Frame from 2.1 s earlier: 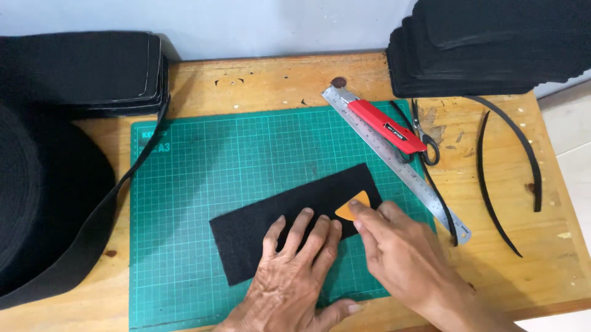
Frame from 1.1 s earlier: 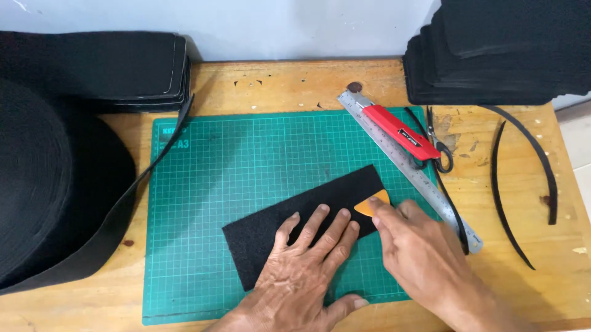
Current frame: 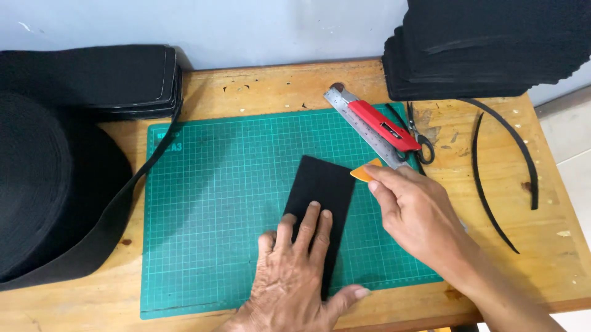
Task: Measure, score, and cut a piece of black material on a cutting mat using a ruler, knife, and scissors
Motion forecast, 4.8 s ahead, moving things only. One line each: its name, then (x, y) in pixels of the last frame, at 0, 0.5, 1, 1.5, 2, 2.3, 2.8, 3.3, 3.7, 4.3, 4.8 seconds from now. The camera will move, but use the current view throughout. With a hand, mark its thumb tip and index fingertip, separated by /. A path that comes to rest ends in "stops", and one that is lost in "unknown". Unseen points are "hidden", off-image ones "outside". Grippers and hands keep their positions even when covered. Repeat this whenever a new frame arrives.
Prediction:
black rectangular fabric piece: (316, 207) (314, 208) (312, 205) (308, 205) (304, 210) (301, 211) (295, 213) (304, 204) (289, 221) (284, 204) (262, 183)
orange plastic scraper: (368, 172) (345, 206) (343, 189) (332, 191) (316, 185) (301, 161) (291, 163) (374, 149) (379, 157) (386, 180) (381, 189)
left hand: (366, 292)/(327, 212) (351, 268)/(334, 219) (350, 265)/(333, 219) (350, 263)/(332, 219) (350, 263)/(331, 219) (348, 268)/(332, 220) (346, 270)/(334, 227) (320, 240)/(311, 205) (295, 206)/(273, 166) (296, 185)/(268, 156) (358, 216)/(341, 169)
right hand: (374, 183)/(366, 165) (351, 226)/(338, 203) (349, 207)/(335, 185) (340, 211)/(327, 189) (324, 200)/(309, 183) (309, 174)/(297, 161) (297, 174)/(287, 168) (386, 161)/(382, 152) (387, 175)/(382, 162) (376, 194)/(381, 171) (371, 205)/(381, 182)

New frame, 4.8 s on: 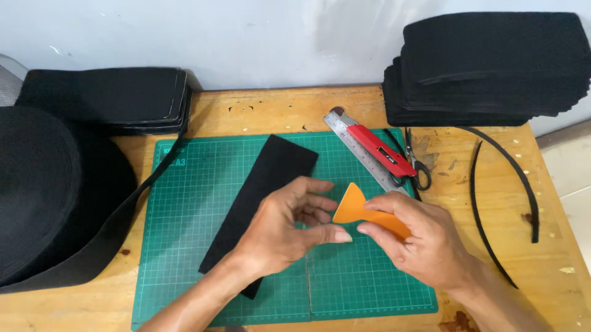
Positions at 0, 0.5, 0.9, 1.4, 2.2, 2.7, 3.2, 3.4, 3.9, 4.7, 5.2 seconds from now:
black rectangular fabric piece: (254, 201) (254, 201) (261, 219) (208, 197) (259, 226) (263, 225) (267, 226) stops
orange plastic scraper: (369, 213) (368, 221) (433, 176) (440, 171) (446, 189) hidden hidden hidden hidden hidden (468, 243)
red utility knife: (378, 148) (378, 148) (378, 148) (378, 148) (378, 148) (378, 147) (376, 166) stops
black-handled scissors: (413, 160) (413, 160) (413, 160) (413, 160) (413, 160) (413, 160) (413, 157) (413, 159) (414, 164) (420, 170) (420, 170)
thin black offcut strip: (416, 192) (416, 192) (416, 192) (416, 192) (416, 192) (416, 192) (416, 192) (416, 192) (416, 192) (466, 219) (560, 207)
curved black offcut strip: (517, 168) (517, 168) (517, 168) (517, 168) (517, 168) (517, 168) (517, 168) (517, 168) (517, 168) (517, 168) (509, 154)
left hand: (345, 239)/(333, 191) (338, 147)/(321, 179) (281, 178)/(257, 148) (237, 138)/(214, 121) (294, 188)/(299, 176) (298, 184)/(299, 172) (300, 183)/(300, 171) (298, 183)/(298, 170) (296, 182)/(283, 168) (299, 186)/(290, 179) (298, 185)/(291, 178)
right hand: (360, 229)/(370, 206) (359, 234)/(363, 215) (430, 188)/(437, 167) (447, 180)/(455, 164) (454, 197)/(444, 192) (388, 178)/(397, 160) (422, 165)/(430, 174) (408, 172)/(428, 176) (420, 184)/(431, 170) (444, 185)/(443, 165) (550, 192)/(532, 181)

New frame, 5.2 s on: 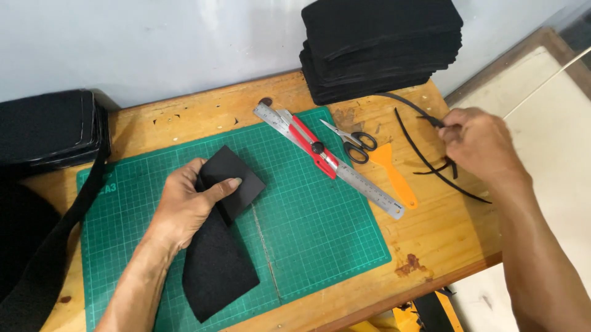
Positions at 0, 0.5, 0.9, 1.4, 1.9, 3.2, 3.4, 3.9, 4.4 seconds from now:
black rectangular fabric piece: (214, 231) (214, 231) (213, 230) (212, 229) (212, 225) (175, 220) (169, 224) (175, 192) (178, 195)
black-handled scissors: (350, 139) (350, 139) (350, 139) (350, 139) (349, 132) (258, 188) (248, 195) (257, 185) (256, 185)
thin black offcut strip: (445, 138) (423, 159) (507, 253) hidden hidden hidden hidden hidden hidden
thin tapered black offcut strip: (430, 167) (396, 139) (481, 241) hidden hidden hidden hidden hidden hidden
curved black offcut strip: (417, 109) (438, 197) (480, 307) hidden hidden hidden hidden hidden hidden
left hand: (238, 181)/(229, 175) (238, 182)/(230, 176) (237, 182)/(225, 177) (232, 182)/(211, 183) (234, 184)/(201, 181) (202, 177)/(186, 164) (196, 177)/(181, 172) (206, 147)/(188, 142) (211, 153)/(194, 148)
right hand: (454, 133)/(441, 128) (426, 161)/(423, 148) (505, 267)/(516, 254) (373, 155)/(377, 143) (361, 146)/(367, 137) (261, 204)/(276, 214) (248, 217)/(263, 226) (258, 203)/(267, 216) (257, 200)/(275, 216)

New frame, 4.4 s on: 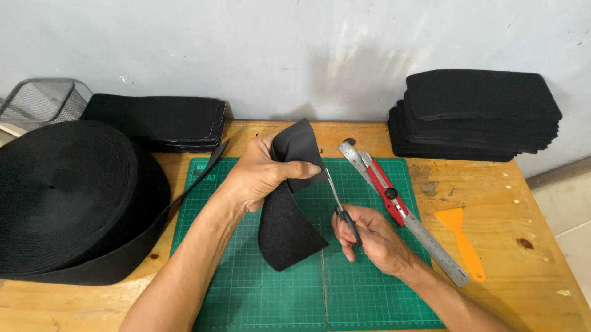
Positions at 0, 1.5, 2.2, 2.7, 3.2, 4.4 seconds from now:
black-handled scissors: (341, 208) (340, 208) (341, 208) (340, 209) (346, 204) (354, 199)
left hand: (317, 172)/(306, 164) (324, 179)/(315, 169) (326, 180)/(314, 167) (323, 179)/(311, 167) (326, 179)/(312, 169) (317, 166)/(301, 154)
right hand: (339, 221)/(349, 241) (345, 222)/(346, 241) (343, 222)/(343, 240) (337, 225)/(341, 240) (340, 220)/(341, 235) (352, 215)/(351, 226)

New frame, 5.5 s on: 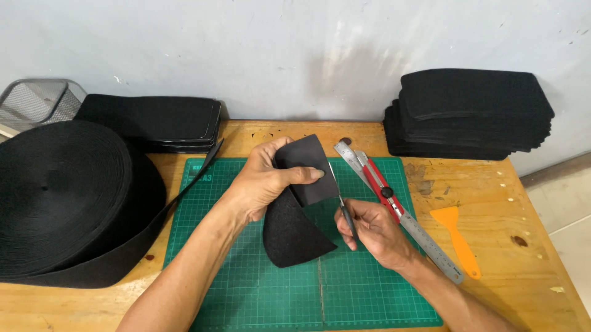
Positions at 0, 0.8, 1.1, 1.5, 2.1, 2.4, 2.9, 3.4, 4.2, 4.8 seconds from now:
black rectangular fabric piece: (290, 201) (289, 202) (290, 204) (291, 204) (293, 207) (292, 207) (292, 208) (292, 210) (298, 213) (299, 213)
left hand: (321, 174)/(307, 163) (322, 168)/(315, 164) (325, 170)/(316, 165) (327, 164)/(320, 166) (324, 169)/(320, 165) (324, 167)/(320, 168) (325, 168)/(320, 173) (327, 166)/(326, 169) (327, 172)/(324, 176) (329, 175)/(327, 180)

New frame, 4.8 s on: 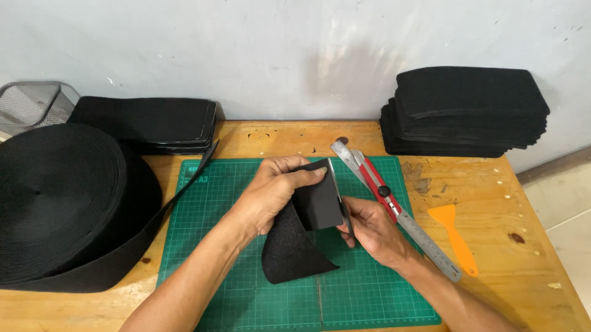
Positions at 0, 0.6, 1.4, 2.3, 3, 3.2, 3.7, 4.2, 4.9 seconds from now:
left hand: (325, 175)/(323, 181) (326, 175)/(323, 180) (317, 174)/(310, 157) (319, 178)/(314, 163) (321, 180)/(317, 165) stops

